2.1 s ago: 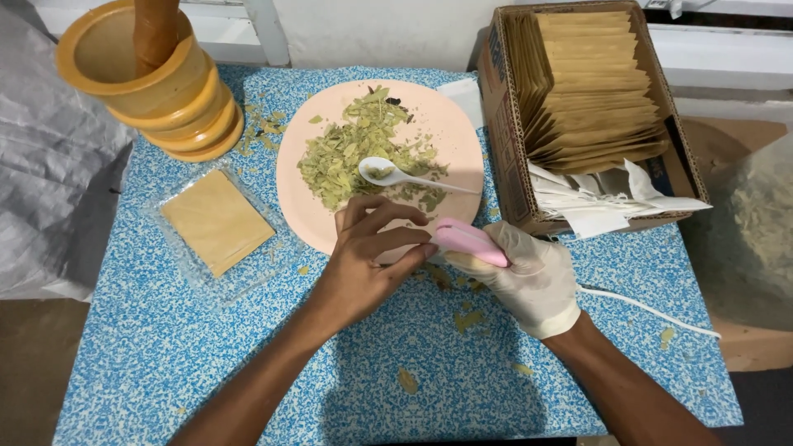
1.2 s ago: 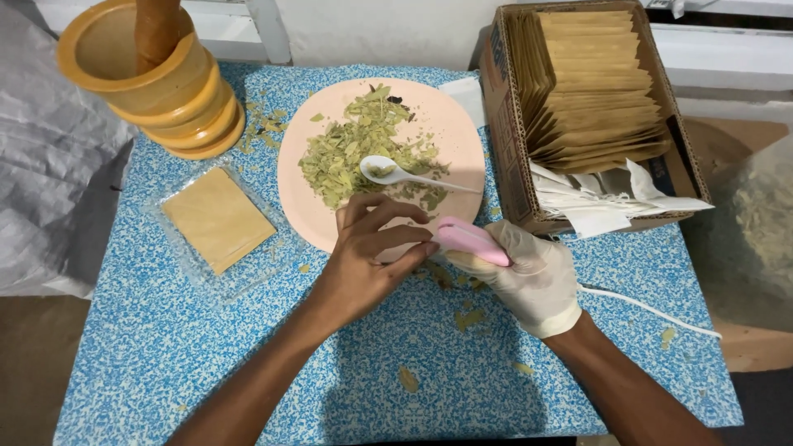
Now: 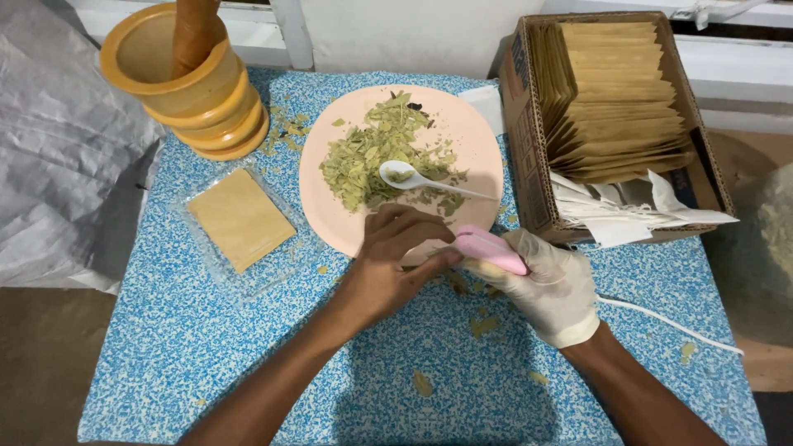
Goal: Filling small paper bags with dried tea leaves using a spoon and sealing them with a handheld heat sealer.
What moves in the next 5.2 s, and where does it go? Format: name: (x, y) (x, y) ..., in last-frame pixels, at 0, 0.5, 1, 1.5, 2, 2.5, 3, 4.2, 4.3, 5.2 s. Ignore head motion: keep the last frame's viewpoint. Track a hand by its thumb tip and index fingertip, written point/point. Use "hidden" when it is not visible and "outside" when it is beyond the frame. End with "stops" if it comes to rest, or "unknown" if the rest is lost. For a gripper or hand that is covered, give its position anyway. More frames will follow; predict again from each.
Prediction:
pink handheld heat sealer: (494, 251) (492, 252) (579, 312) (642, 305) (669, 326) stops
small white tea bag: (428, 251) (428, 255) (465, 248) (459, 243) (458, 243) (460, 233) (455, 234) (408, 199) (400, 193) (388, 173)
left hand: (457, 255)/(453, 239) (452, 249)/(451, 247) (452, 255)/(449, 240) (446, 251)/(445, 233) (444, 250)/(445, 234) (437, 231)/(437, 224) (434, 230)/(431, 214) (410, 219)/(410, 218) (402, 209)/(402, 207) (394, 186)/(393, 185)
right hand: (476, 263)/(500, 259) (476, 255)/(498, 257) (534, 340)/(560, 273) (603, 314)/(662, 264) (640, 325)/(709, 295) (441, 235)/(465, 179) (460, 234)/(452, 211) (456, 258)/(449, 232) (416, 270)/(419, 260) (372, 259)/(358, 261)

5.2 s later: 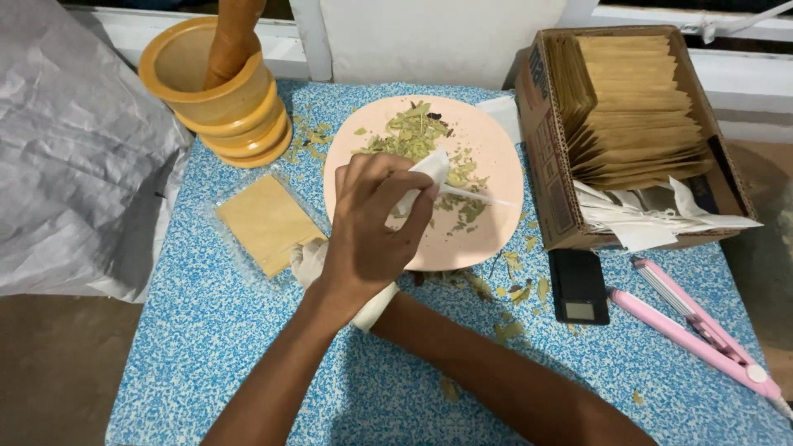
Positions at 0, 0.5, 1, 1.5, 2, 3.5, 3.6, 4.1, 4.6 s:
small white tea bag: (424, 177) (399, 175) (405, 189) (458, 239) (458, 237) (459, 263) (445, 257) (435, 225) (426, 253)
brown paper pouch: (269, 224) (264, 227) (398, 291) (485, 302) (480, 288) (490, 329) (505, 314) (468, 199) (460, 211)
left hand: (429, 190)/(429, 189) (395, 184)/(399, 183) (409, 200)/(407, 199) (467, 260)/(463, 256) (463, 253)/(460, 254) (474, 276)/(475, 274) (456, 257)/(456, 247) (449, 237)/(434, 237) (451, 239)/(446, 249)
right hand: (394, 264)/(380, 267) (437, 257)/(420, 257) (483, 254)/(462, 252) (488, 257)/(475, 250) (489, 257)/(479, 247) (493, 279)/(488, 274) (517, 272)/(524, 280) (479, 250)/(508, 245) (483, 238)/(501, 254)

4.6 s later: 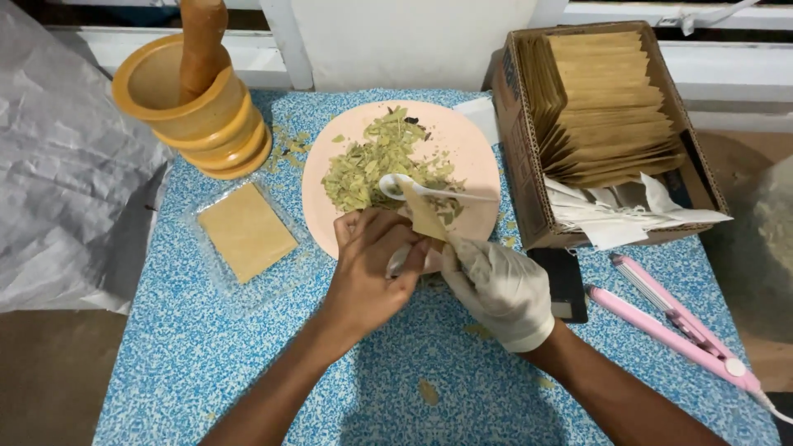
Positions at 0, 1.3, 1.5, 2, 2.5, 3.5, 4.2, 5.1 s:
small white tea bag: (399, 258) (370, 196) (361, 227) (354, 224) (354, 222) (350, 225) (365, 222) (383, 206)
brown paper pouch: (425, 216) (452, 192) (438, 202) (438, 207) (437, 207) (437, 203) (451, 217) (451, 228)
left hand: (423, 243)/(419, 252) (389, 210)/(380, 209) (387, 209)/(385, 213) (377, 203)/(384, 209) (375, 204)/(386, 209) (378, 202)/(386, 210) (391, 213)/(397, 220) (393, 212)/(398, 215)
right hand: (451, 241)/(471, 256) (503, 214)/(505, 196) (498, 221)/(502, 202) (497, 219)/(500, 198) (492, 224)/(497, 200) (491, 228)/(494, 200) (493, 230)/(493, 200) (518, 240)/(497, 240)

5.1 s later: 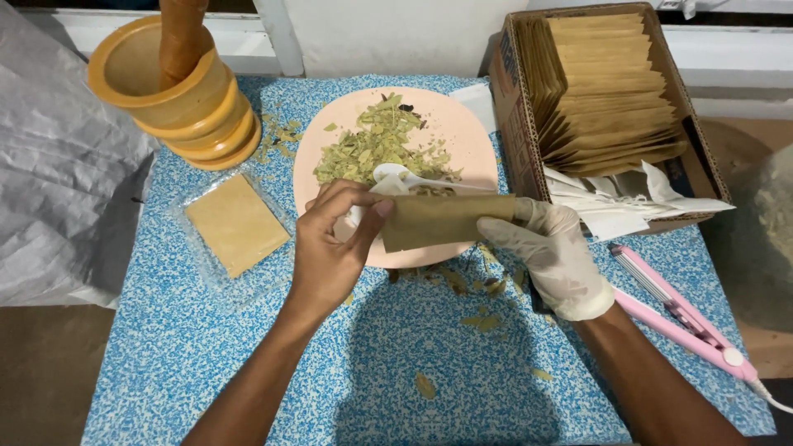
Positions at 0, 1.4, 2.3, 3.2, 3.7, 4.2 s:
small white tea bag: (375, 197) (362, 215) (367, 228) (404, 176) (454, 214) (435, 201)
brown paper pouch: (446, 219) (449, 213) (460, 206) (427, 245) (413, 264) (392, 244)
left hand: (387, 204)/(392, 207) (391, 208)/(393, 211) (403, 219)/(400, 223) (425, 246)/(401, 187) (465, 339)/(462, 217) (450, 286)/(429, 203)
right hand: (514, 231)/(493, 231) (478, 234)/(468, 211) (522, 224)/(513, 217) (518, 229)/(490, 217) (494, 228)/(474, 223) (468, 231)/(457, 237)

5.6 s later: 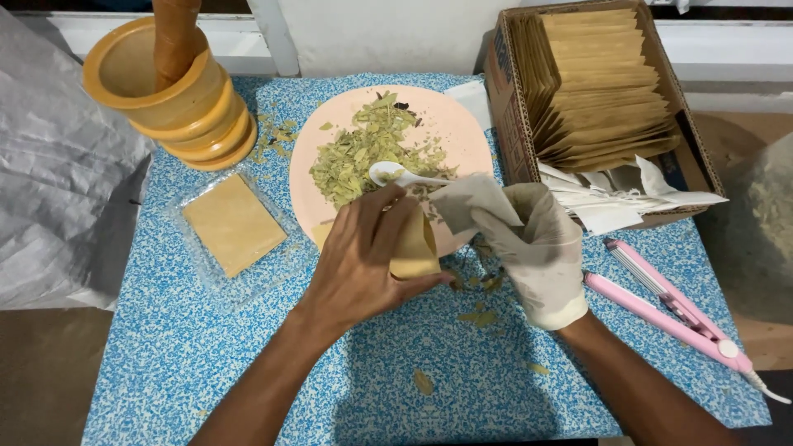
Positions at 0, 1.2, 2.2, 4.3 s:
small white tea bag: (473, 204) (457, 224) (455, 225) (455, 272)
brown paper pouch: (390, 245) (389, 243) (393, 244) (404, 268)
left hand: (449, 288)/(413, 200) (454, 287)/(409, 189) (455, 292)/(413, 198) (445, 335)/(444, 228)
right hand: (480, 218)/(490, 207) (449, 248)/(463, 215) (461, 232)/(463, 204) (473, 253)/(469, 217)

